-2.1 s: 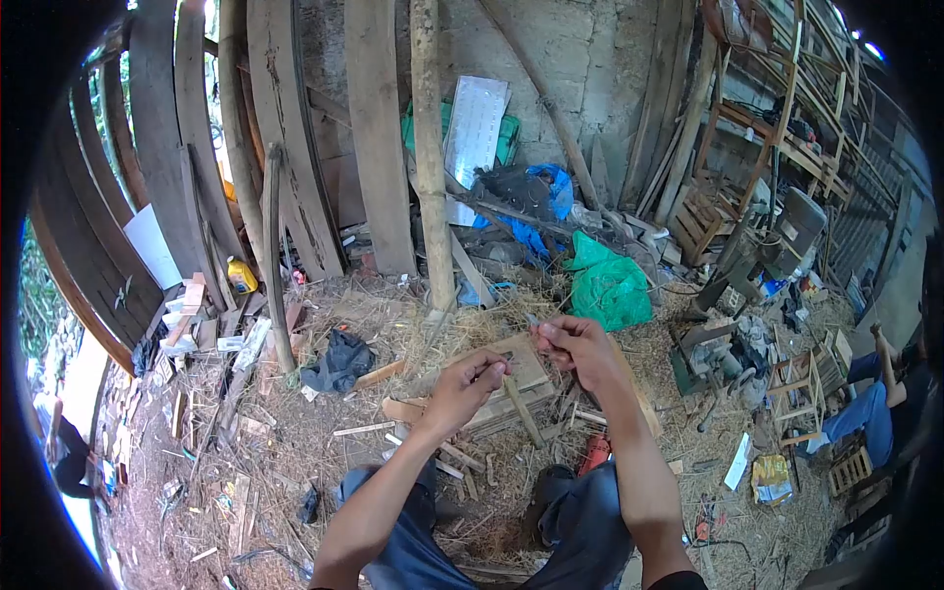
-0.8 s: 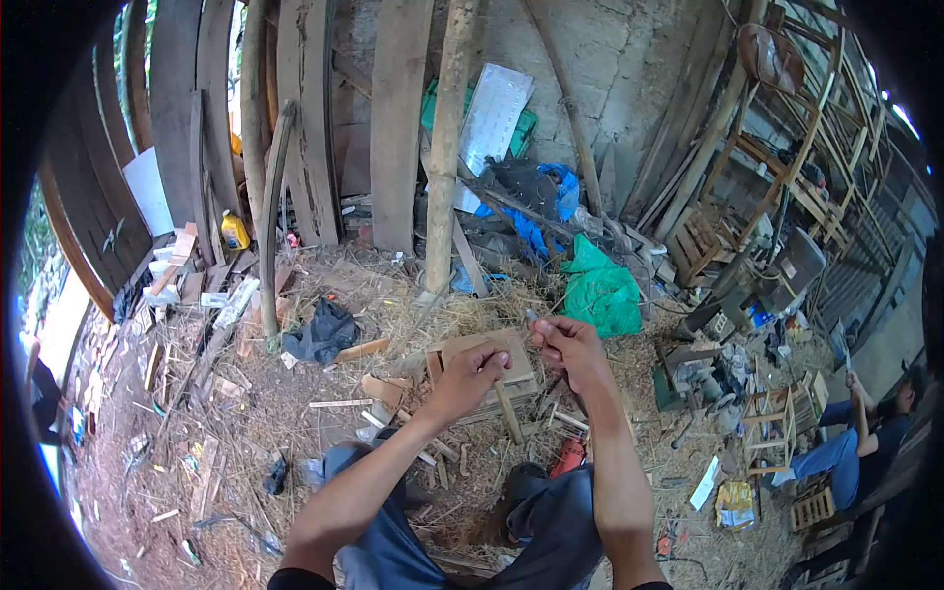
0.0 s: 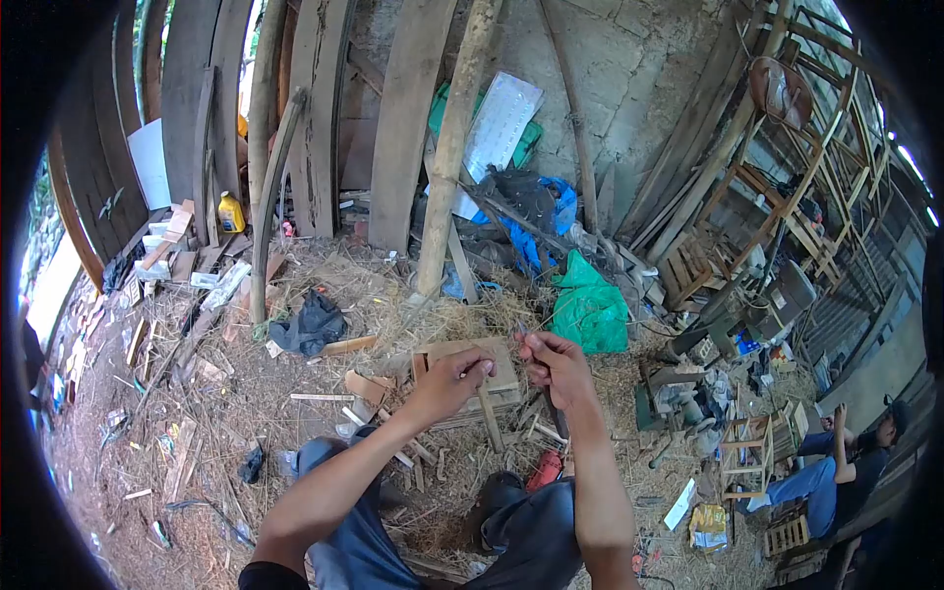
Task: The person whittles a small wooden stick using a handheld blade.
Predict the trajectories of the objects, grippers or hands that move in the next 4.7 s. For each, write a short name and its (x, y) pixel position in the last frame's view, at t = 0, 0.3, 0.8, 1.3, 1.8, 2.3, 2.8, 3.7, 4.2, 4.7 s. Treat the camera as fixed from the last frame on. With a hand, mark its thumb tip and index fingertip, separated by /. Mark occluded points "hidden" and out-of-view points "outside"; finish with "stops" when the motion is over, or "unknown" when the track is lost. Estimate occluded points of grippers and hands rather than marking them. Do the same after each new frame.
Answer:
knife with dark handle: (546, 383) (590, 379) (558, 369) (562, 376) (596, 380) (524, 384) (523, 386) (541, 382) (562, 377) (558, 375)
small thin wooden stick: (479, 369) (473, 371) (483, 367) (477, 370) (485, 383) (481, 350) (487, 349) (486, 359) (477, 360) (483, 364)
right hand: (532, 337)/(521, 338) (601, 322)/(591, 322) (554, 328)/(543, 324) (559, 331)/(547, 321) (604, 327)/(597, 325) (514, 337)/(502, 332) (507, 345)/(497, 347) (530, 336)/(518, 340) (559, 331)/(550, 323) (550, 329)/(538, 333)

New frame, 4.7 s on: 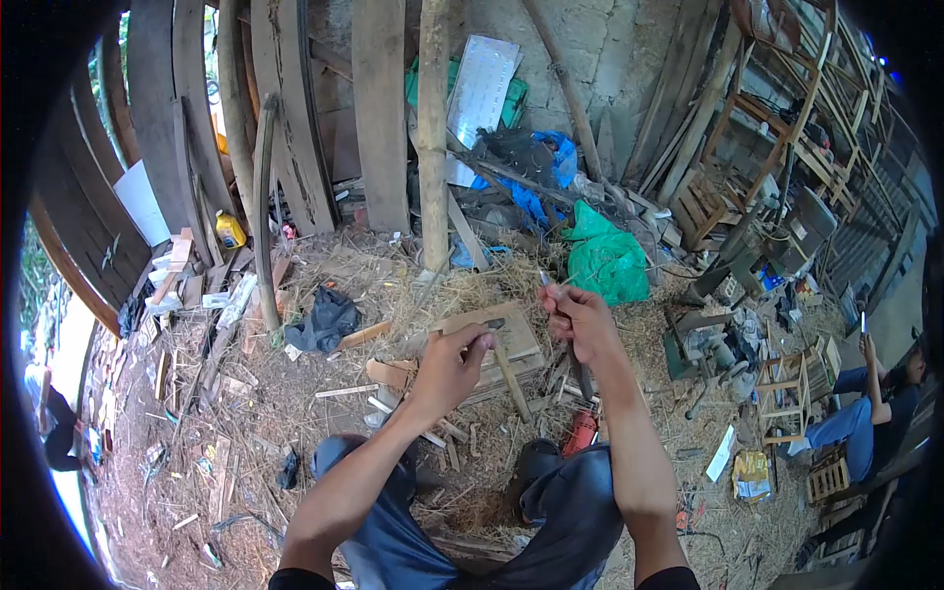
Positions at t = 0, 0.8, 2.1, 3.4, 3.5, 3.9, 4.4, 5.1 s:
knife with dark handle: (569, 336) (566, 351) (577, 311) (567, 350) (548, 349) (574, 346) (595, 329) (591, 329)
right hand: (553, 288)/(542, 294) (532, 297)/(527, 306) (558, 286)/(550, 286) (551, 291)/(539, 292) (533, 298)/(519, 301) (557, 295)/(548, 303) (587, 282)/(578, 282) (577, 282)/(566, 288)

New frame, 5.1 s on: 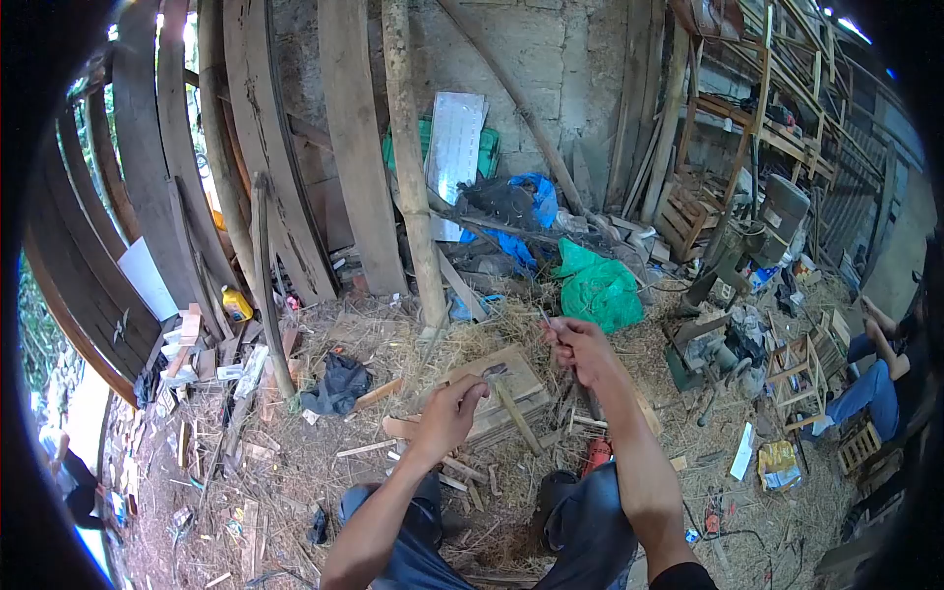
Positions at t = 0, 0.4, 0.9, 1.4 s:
knife with dark handle: (574, 361) (600, 361) (571, 367) (529, 389)
right hand: (554, 322)/(546, 328) (597, 312)/(592, 307) (551, 323)/(540, 330) (508, 352)/(499, 357)

